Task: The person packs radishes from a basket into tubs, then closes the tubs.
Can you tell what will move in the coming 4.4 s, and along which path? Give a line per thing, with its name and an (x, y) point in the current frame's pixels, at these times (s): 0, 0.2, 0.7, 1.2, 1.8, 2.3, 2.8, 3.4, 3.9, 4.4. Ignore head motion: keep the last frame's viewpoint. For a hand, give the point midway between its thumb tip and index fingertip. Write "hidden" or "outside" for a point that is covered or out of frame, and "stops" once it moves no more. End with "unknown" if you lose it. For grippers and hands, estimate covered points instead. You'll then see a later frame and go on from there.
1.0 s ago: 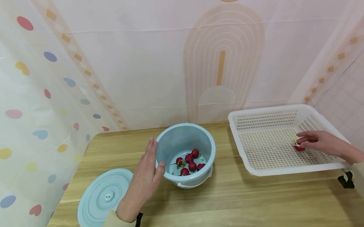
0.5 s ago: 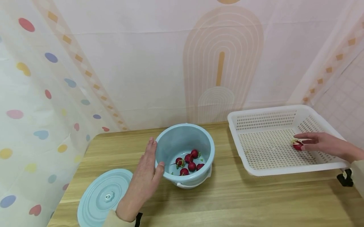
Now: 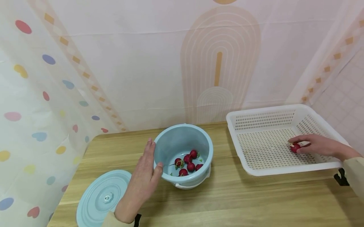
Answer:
red radish: (295, 148) (294, 150) (295, 149) (295, 141) (292, 138) (286, 138) (275, 138) (258, 138) (228, 140) (199, 149)
right hand: (282, 146) (281, 148) (282, 148) (284, 141) (283, 138) (277, 138) (266, 139) (249, 140) (217, 143) (189, 150)

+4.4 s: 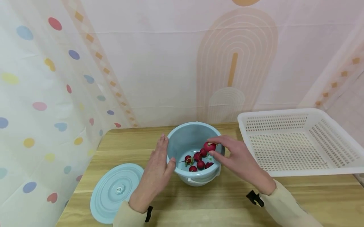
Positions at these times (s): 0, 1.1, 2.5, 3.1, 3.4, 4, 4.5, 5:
red radish: (210, 147) (194, 163) hidden hidden hidden hidden hidden hidden
left hand: (163, 148) (156, 149) (73, 186) (82, 185) (87, 184) (91, 185) (86, 181) (83, 185)
right hand: (200, 147) (186, 146) (136, 199) (131, 185) (135, 178) (133, 178) (137, 172) (137, 170)

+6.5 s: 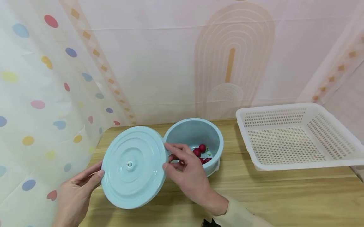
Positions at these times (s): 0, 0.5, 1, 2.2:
light blue round lid: (133, 166) (153, 157) (172, 147) (192, 142)
left hand: (97, 165) (115, 157) (133, 148) (155, 144)
right hand: (157, 154) (178, 142) (196, 134) (212, 130)

